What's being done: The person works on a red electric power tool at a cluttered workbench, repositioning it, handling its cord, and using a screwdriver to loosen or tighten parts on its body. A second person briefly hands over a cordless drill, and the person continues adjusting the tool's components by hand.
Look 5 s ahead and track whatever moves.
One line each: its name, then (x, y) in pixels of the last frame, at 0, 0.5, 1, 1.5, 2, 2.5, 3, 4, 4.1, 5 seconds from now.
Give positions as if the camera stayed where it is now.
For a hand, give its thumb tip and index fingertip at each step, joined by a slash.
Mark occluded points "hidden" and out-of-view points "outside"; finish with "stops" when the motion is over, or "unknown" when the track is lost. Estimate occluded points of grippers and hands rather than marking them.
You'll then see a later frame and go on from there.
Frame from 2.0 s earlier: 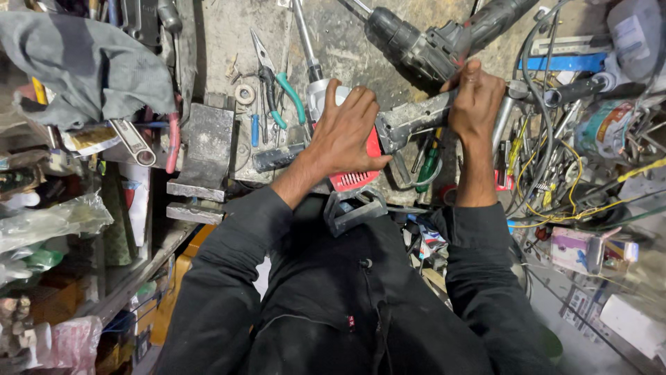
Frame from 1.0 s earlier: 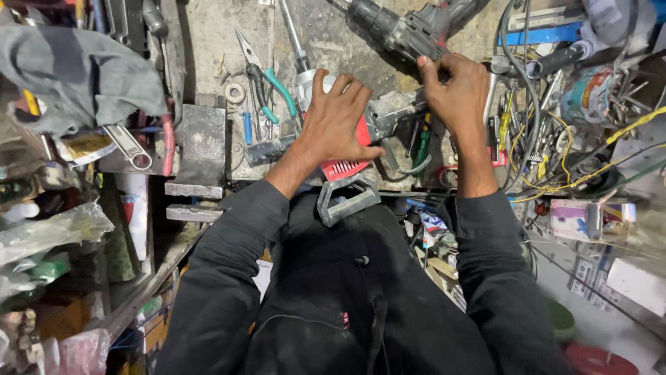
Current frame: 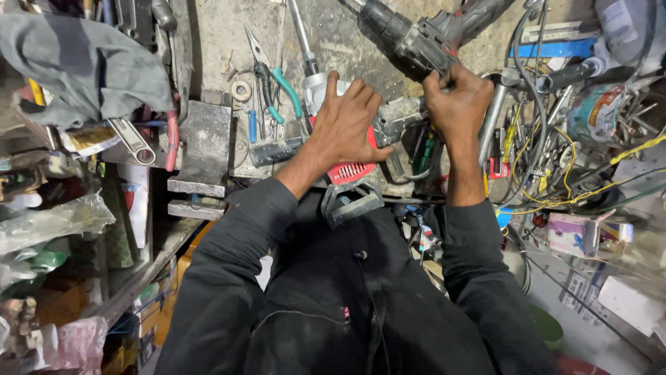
red electric paddle mixer: (341, 140) (345, 138) (344, 135) (346, 135) (338, 134) (334, 126) (327, 124) (333, 124) (334, 123) (340, 122)
green and yellow screwdriver: (428, 147) (428, 147) (428, 147) (428, 147) (428, 147) (428, 147) (428, 147) (425, 140) (432, 152) (343, 105)
grey plastic handle cover: (404, 114) (406, 101) (408, 101) (410, 101) (413, 107) (409, 106) (411, 104) (411, 101) stops
left hand: (387, 154)/(369, 109) (386, 146)/(369, 105) (390, 149)/(376, 86) (387, 148)/(381, 84) (381, 129)/(373, 78) (374, 148)/(370, 84) (380, 147)/(379, 106) (424, 180)/(430, 165) (426, 190)/(435, 176) (337, 88)/(351, 68)
right hand: (436, 73)/(441, 86) (429, 54)/(440, 67) (437, 54)/(446, 70) (444, 53)/(447, 64) (485, 95)/(483, 101) (423, 115)/(441, 65) (427, 110)/(447, 61) (435, 97)/(442, 60) (435, 95)/(442, 57) (438, 93)/(447, 58)

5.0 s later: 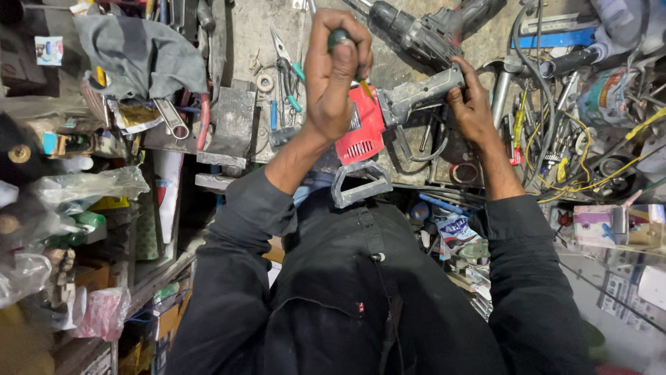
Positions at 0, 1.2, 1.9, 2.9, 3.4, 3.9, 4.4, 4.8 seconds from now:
green and yellow screwdriver: (351, 63) (364, 64) (439, 136) (371, 76) (349, 101) (314, 129) (311, 129) (382, 133)
left hand: (345, 46)/(358, 36) (367, 66)/(373, 67) (464, 142)/(452, 132) (394, 59)/(394, 64) (332, 100)/(345, 102) (282, 139)/(299, 139) (271, 137)/(288, 136) (398, 139)/(394, 143)
right hand: (447, 88)/(454, 58) (448, 92)/(454, 61) (454, 97)/(459, 64) (455, 93)/(459, 65) (456, 93)/(458, 65) (460, 92)/(460, 65) (462, 91)/(462, 64) (455, 99)/(459, 69)

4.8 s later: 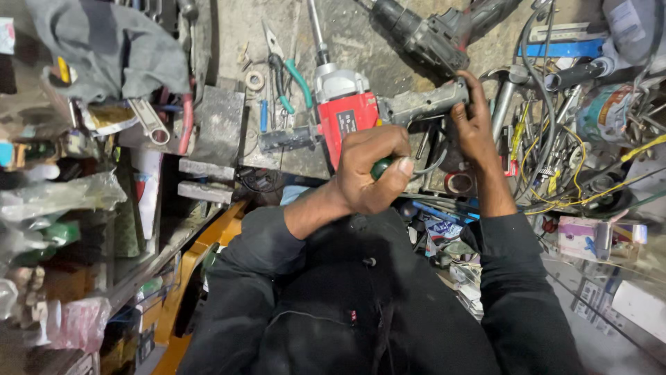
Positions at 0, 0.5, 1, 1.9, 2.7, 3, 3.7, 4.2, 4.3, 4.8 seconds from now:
green and yellow screwdriver: (383, 158) (328, 88) (268, 68) (275, 92) stops
black cordless drill: (433, 41) (433, 41) (433, 41) (567, 26) (546, 137) (510, 109) (513, 119) (534, 134) (570, 137) (448, 73)
left hand: (398, 160)/(393, 162) (293, 106)/(301, 123) (339, 60)/(329, 60) (412, 137)/(390, 97) (407, 138)/(384, 93) (407, 139)/(384, 95) (403, 141)/(384, 99) (391, 141)/(386, 104) stops
right hand: (454, 105)/(460, 72) (447, 110)/(454, 83) (491, 52)/(493, 12) (536, 104)/(536, 48) (534, 189)/(533, 155) (534, 166)/(526, 136) (523, 172)/(497, 102) (543, 185)/(519, 129) (556, 183)/(534, 116) (456, 107)/(436, 38)

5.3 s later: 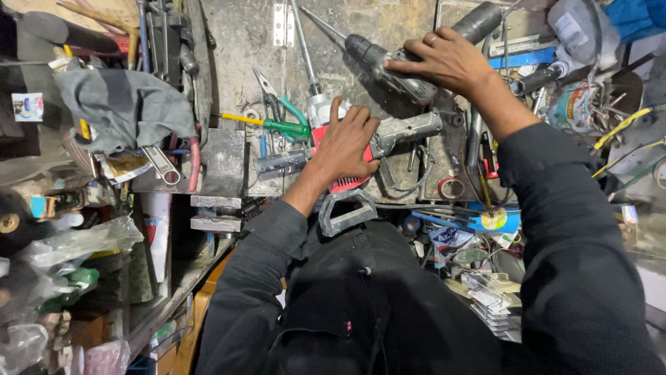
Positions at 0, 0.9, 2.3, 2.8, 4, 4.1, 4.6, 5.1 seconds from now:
grey plastic handle cover: (408, 128) (400, 124) (402, 123) (351, 141) (329, 152) (330, 150) (333, 147) (341, 140)
left hand: (376, 165)/(374, 123) (380, 160)/(377, 110) (377, 156)/(367, 113) (366, 151)/(355, 125) (350, 159)/(344, 131) (349, 160)/(343, 132) (353, 157)/(347, 129) (360, 149)/(353, 123)
right hand: (421, 62)/(384, 64) (407, 139)/(410, 109) (415, 127)/(424, 85) (409, 135)/(415, 101) (384, 159)/(383, 146) (386, 157)/(384, 146) (401, 168)/(391, 162) (420, 149)/(418, 142)

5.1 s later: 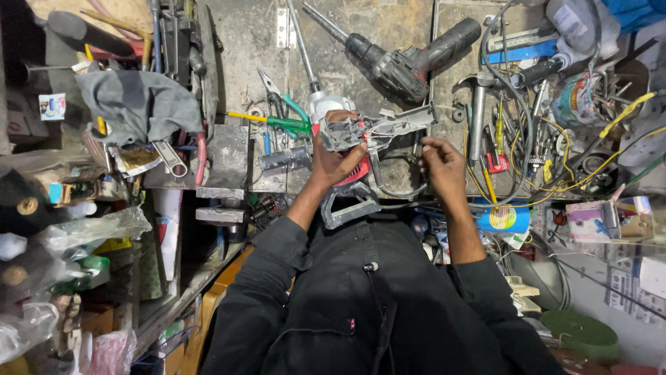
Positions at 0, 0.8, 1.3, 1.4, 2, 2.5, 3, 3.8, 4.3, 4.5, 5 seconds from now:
grey plastic handle cover: (342, 134) (347, 133) (352, 129) (355, 127) (360, 126) (375, 122) (382, 120) (389, 119) stops
left hand: (362, 144)/(355, 119) (367, 146)/(357, 117) (370, 144)/(364, 127) (371, 143)/(365, 125) (376, 142)/(356, 129) (361, 142)/(361, 117) (361, 138)/(360, 132) stops
right hand: (425, 147)/(422, 140) (423, 119)/(419, 119) (406, 122)/(409, 111) (379, 128)/(380, 117) (376, 126)/(380, 123) (387, 131)/(383, 123) (392, 134)/(387, 124) (392, 133)/(387, 129) (394, 134)/(392, 135) stops

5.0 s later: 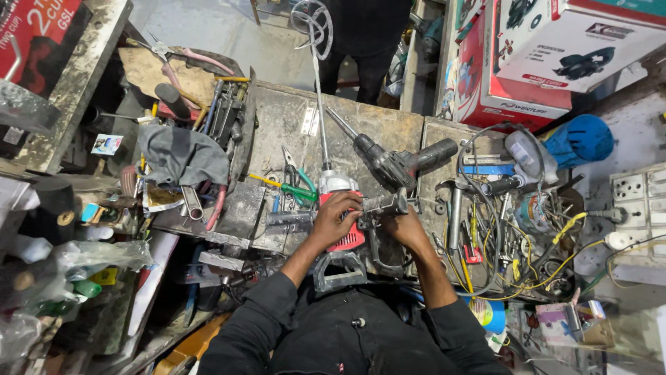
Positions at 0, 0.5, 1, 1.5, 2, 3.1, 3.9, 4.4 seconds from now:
left hand: (359, 214)/(357, 209) (361, 213)/(360, 208) (360, 212)/(359, 208) (360, 214)/(358, 210) (360, 211)/(358, 208) (360, 209)/(364, 198) (368, 211)/(367, 193) (366, 212)/(366, 198)
right hand: (384, 218)/(381, 215) (386, 214)/(386, 210) (383, 221)/(379, 218) (383, 217)/(382, 215) (384, 217)/(377, 211) (369, 225)/(375, 213) (381, 211)/(386, 230) (381, 210)/(379, 217)

